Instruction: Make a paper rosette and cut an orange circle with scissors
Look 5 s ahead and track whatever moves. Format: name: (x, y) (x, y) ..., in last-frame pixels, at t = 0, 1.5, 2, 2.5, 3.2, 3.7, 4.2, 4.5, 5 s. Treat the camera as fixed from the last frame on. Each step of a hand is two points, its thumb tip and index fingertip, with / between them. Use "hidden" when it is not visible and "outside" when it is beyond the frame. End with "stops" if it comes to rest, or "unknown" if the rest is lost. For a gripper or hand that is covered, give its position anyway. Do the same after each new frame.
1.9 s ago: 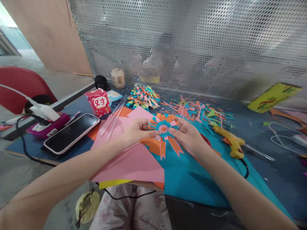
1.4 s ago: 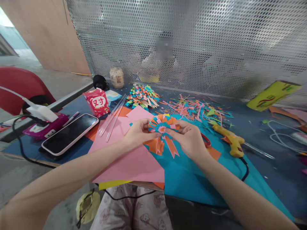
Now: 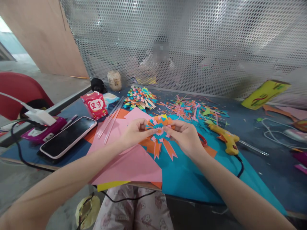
orange, teal and pink paper rosette: (160, 132) (166, 123) (167, 124) (167, 122) (166, 123) (167, 122) (171, 118) (166, 123) (151, 118)
right hand: (160, 129)/(164, 128) (171, 126)/(175, 119) (172, 127)/(175, 119) (173, 126)/(176, 119) (173, 126)/(176, 120) (173, 124)/(177, 121) (177, 121)/(179, 119) (172, 124)/(172, 120) (169, 123)/(169, 119)

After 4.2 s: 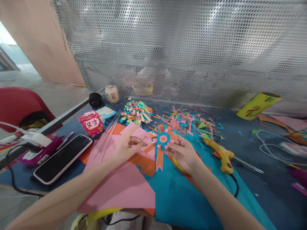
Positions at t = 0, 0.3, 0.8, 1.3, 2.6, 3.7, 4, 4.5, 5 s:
orange, teal and pink paper rosette: (163, 140) (158, 143) (144, 137) (148, 138) (146, 108) (142, 110) (142, 110) hidden hidden
narrow orange paper strip: (143, 163) (143, 163) (143, 163) (143, 163) (143, 163) (143, 163) (143, 163) (143, 157) (145, 143)
left hand: (144, 143)/(141, 126) (147, 146)/(142, 128) (142, 139)/(135, 125) (146, 141)/(140, 129) (144, 144)/(150, 138) (144, 144)/(149, 141) (137, 138)/(141, 134) (129, 130)/(128, 124) (125, 129)/(125, 122)
right hand: (168, 144)/(171, 140) (164, 146)/(165, 139) (162, 144)/(162, 138) (154, 150)/(156, 149) (147, 103)/(148, 101) (154, 111)/(152, 108) (151, 156)/(150, 144) (151, 157)/(147, 155) (159, 149)/(154, 145)

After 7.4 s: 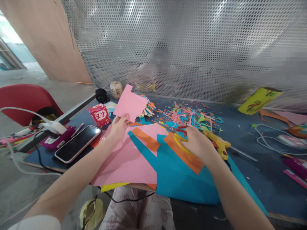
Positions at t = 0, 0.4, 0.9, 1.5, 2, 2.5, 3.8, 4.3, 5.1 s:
small notched pink paper piece: (130, 105) (161, 120) (163, 128) (142, 109) (148, 111) (158, 123) (161, 123) (148, 105) (148, 105)
red and yellow handled scissors: (179, 134) (181, 132) (186, 129) (172, 138) (173, 134) (181, 129) (187, 130) (181, 132) (171, 139)
left hand: (130, 114)/(126, 115) (157, 131)/(154, 131) (160, 139)/(153, 142) (149, 121)/(146, 127) (147, 125)/(146, 129) (144, 130)/(143, 132) (153, 130)/(150, 126) (145, 117)/(141, 119) (142, 116)/(140, 120)
right hand: (182, 138)/(183, 134) (163, 135)/(168, 132) (167, 135)/(176, 132) (164, 140)/(169, 138) (167, 137)/(169, 138) (170, 133)/(173, 132) (171, 133)/(178, 135) (170, 134)/(175, 133) (163, 143)/(167, 142)

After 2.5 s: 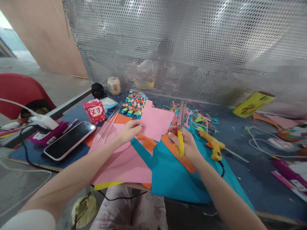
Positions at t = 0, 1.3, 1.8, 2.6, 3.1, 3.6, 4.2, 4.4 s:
small notched pink paper piece: (155, 122) (158, 122) (147, 104) (146, 103) (150, 109) stops
red and yellow handled scissors: (179, 130) (185, 130) (179, 133) (168, 139) stops
left hand: (141, 129)/(139, 131) (150, 129)/(147, 125) (143, 115)/(138, 117) (140, 115)/(137, 118) (144, 117)/(139, 122) stops
right hand: (167, 133)/(170, 132) (168, 132)/(175, 134) (167, 133)/(172, 133) (159, 142)/(164, 142) (159, 142)/(164, 142) (160, 141)/(165, 143) (161, 140)/(165, 141) (161, 139)/(165, 141)

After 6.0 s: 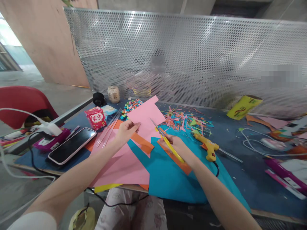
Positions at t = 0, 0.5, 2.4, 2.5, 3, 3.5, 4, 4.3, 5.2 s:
small notched pink paper piece: (146, 117) (146, 118) (152, 124) (150, 121) (152, 124) (148, 128) (142, 125) (146, 127) (145, 125)
left hand: (143, 124)/(138, 128) (143, 126)/(139, 128) (147, 130)/(142, 133) (145, 128)/(141, 131) (147, 131)/(142, 135) (147, 135)/(143, 137) (140, 126)/(139, 128) (146, 132)/(142, 134) (146, 130)/(141, 134)

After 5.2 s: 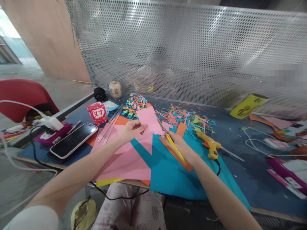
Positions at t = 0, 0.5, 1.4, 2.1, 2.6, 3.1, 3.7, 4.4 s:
small notched pink paper piece: (149, 121) (147, 126) (150, 136) stops
red and yellow handled scissors: (168, 135) (183, 129) (176, 132) (213, 123) (206, 125) (193, 127) (196, 125) (177, 132)
wide orange paper rectangle: (178, 155) (178, 155) (178, 155) (185, 159) (180, 165) (164, 136) (160, 115) (158, 109)
left hand: (149, 127)/(143, 131) (146, 127)/(139, 130) (149, 146)/(153, 134) (171, 151)/(179, 154) (166, 167)/(172, 172) (158, 127)/(157, 124) (153, 122)/(151, 121) (151, 122)/(150, 118)
right hand: (160, 136)/(166, 141) (175, 125)/(173, 129) (168, 130)/(172, 131) (210, 113)/(200, 121) (203, 114)/(195, 121) (175, 131)/(179, 126) (181, 121)/(182, 124) (168, 130)/(169, 133)

